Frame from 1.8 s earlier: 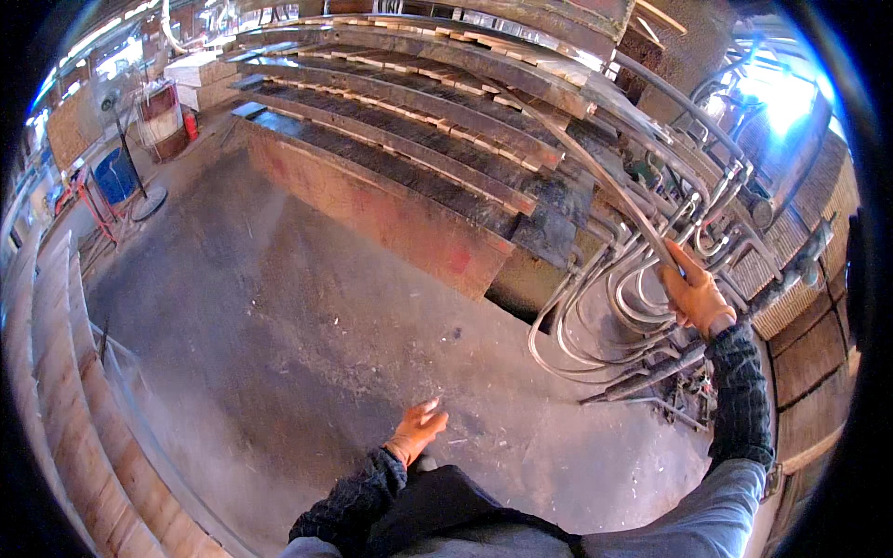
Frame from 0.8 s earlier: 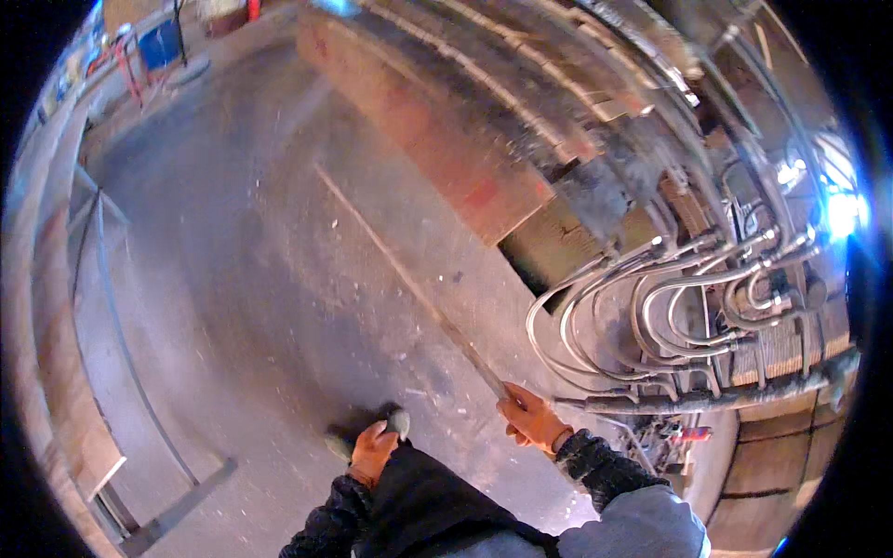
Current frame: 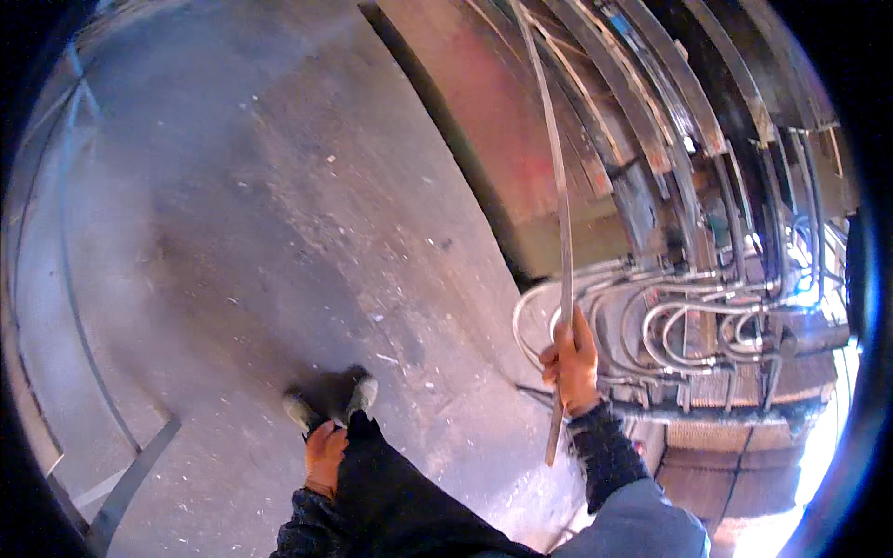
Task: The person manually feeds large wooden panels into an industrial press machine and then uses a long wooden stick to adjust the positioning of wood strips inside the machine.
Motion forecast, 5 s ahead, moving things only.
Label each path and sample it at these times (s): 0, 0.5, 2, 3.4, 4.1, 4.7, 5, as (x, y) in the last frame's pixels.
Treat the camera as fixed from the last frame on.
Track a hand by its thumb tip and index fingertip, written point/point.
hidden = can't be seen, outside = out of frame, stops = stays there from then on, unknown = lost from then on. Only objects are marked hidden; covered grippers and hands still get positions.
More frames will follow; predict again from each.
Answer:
long thin wooden stick: (562, 195) (586, 244) outside outside outside hidden hidden
left hand: (340, 436)/(337, 426) (321, 440)/(320, 432) (202, 145)/(206, 154) outside outside unknown
right hand: (561, 329)/(570, 308) (577, 308)/(586, 293) (480, 44)/(498, 34) outside outside outside outside

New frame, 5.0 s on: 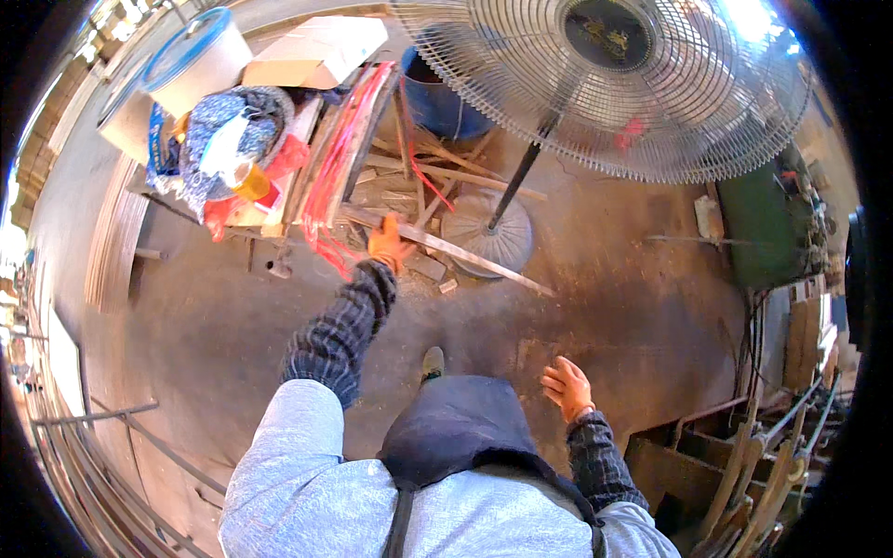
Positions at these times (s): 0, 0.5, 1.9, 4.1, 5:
left hand: (392, 214)/(398, 218) (402, 225)/(415, 232) (743, 282)/(735, 266) (785, 286)/(784, 290) (793, 295)/(792, 296)
right hand: (565, 362)/(558, 359) (585, 447)/(579, 448) (719, 381)/(707, 395) (791, 349)/(787, 352) (811, 342)/(810, 343)

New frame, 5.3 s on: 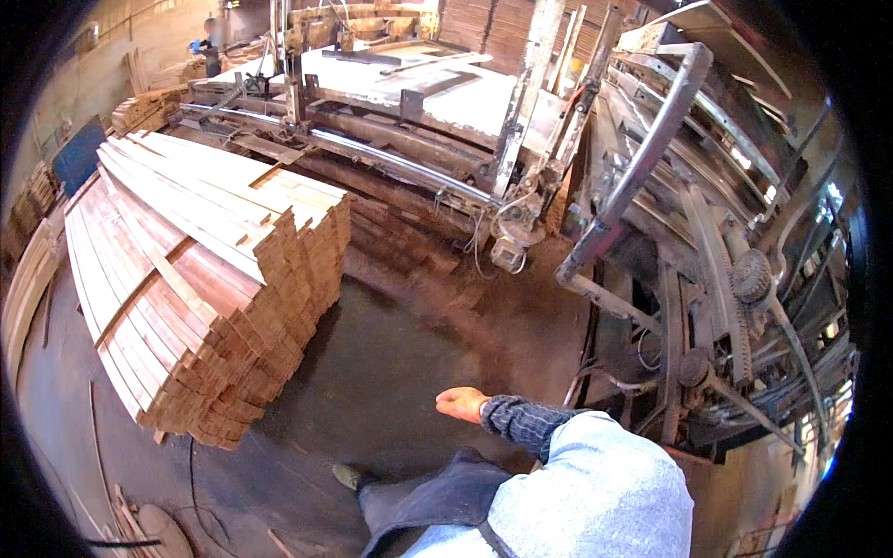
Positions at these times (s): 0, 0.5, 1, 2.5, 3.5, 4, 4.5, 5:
long flat wooden stick: (282, 545) (282, 545) (282, 545) (282, 545) (683, 539) (642, 443) (597, 286) (630, 194)
left hand: (340, 492)/(344, 492) (286, 409)/(290, 412) (311, 396)/(315, 401) (371, 408)/(364, 407) (566, 523)/(584, 496) (639, 416)/(650, 407) (616, 352)/(623, 348) (621, 217)/(637, 208)
right hand: (439, 407)/(441, 405) (418, 419)/(423, 421) (453, 389)/(455, 392) outside (695, 530)/(682, 529) unknown

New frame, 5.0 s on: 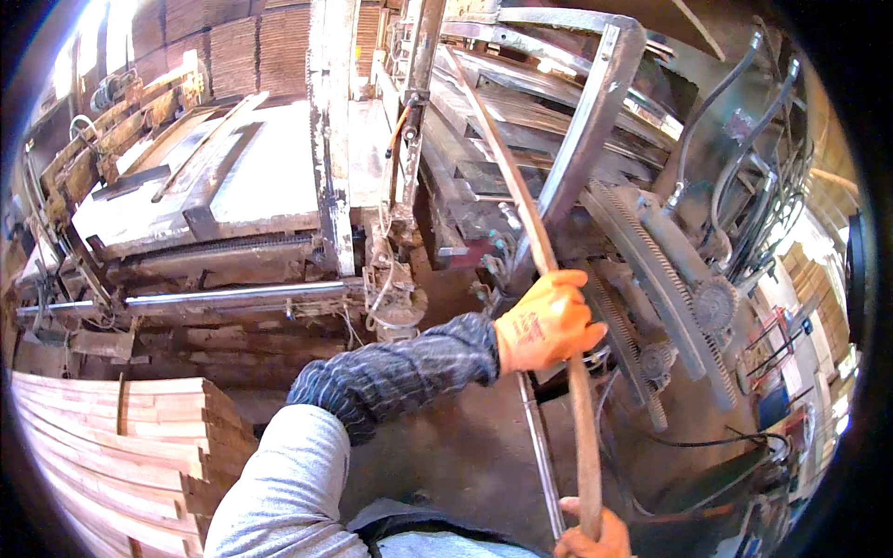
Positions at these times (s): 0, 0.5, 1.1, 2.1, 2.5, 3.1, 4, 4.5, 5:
long flat wooden stick: (544, 258) (491, 114) (456, 39) (451, 47) (451, 51) (451, 52) (460, 37) (448, 29) (489, 119)
left hand: (576, 345)/(598, 331) (520, 129)/(534, 96) (346, 268)/(354, 249) (322, 292)/(328, 279) (316, 298)/(322, 284) (304, 307)/(310, 293) (318, 313)/(325, 301) (373, 259)/(385, 243) (443, 201)/(461, 176)
right hand: (572, 536)/(568, 509) (595, 324)/(641, 280) (511, 65)/(527, 57) (509, 79)/(525, 69) (505, 85)/(527, 76) (496, 79)/(517, 73) (541, 55)/(542, 40) (527, 55)/(518, 31) (526, 270)/(567, 247)

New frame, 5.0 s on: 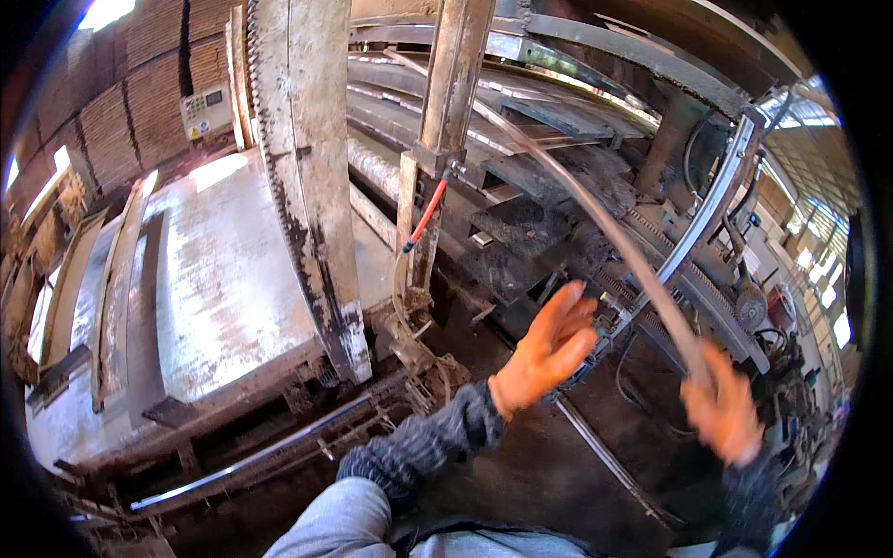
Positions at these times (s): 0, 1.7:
long flat wooden stick: (586, 199) (105, 343)
right hand: (693, 393)/(706, 352) (122, 293)/(98, 276)

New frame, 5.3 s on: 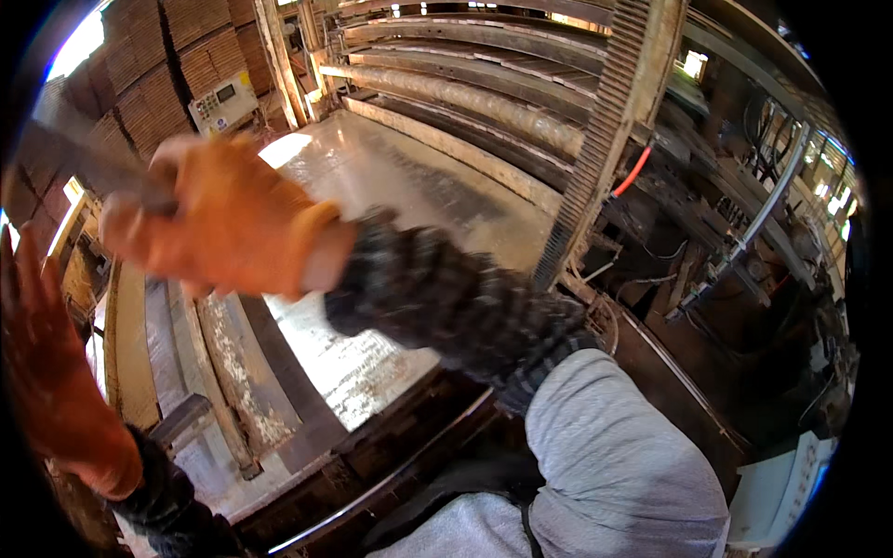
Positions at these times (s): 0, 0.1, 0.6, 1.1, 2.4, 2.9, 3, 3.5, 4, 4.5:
long flat wooden stick: (98, 167) (323, 37) (817, 387) (827, 390) (796, 248) (798, 215) (795, 211) (786, 197) (765, 161) (742, 133)
right hand: (121, 231)/(163, 230) (235, 146)/(247, 185) (837, 371)/(826, 365) (829, 379)/(822, 381) (793, 273)/(791, 278) (789, 221)/(787, 223) (787, 213)/(785, 213) (787, 193)/(784, 193) (760, 161)/(759, 162) (738, 134)/(736, 135)

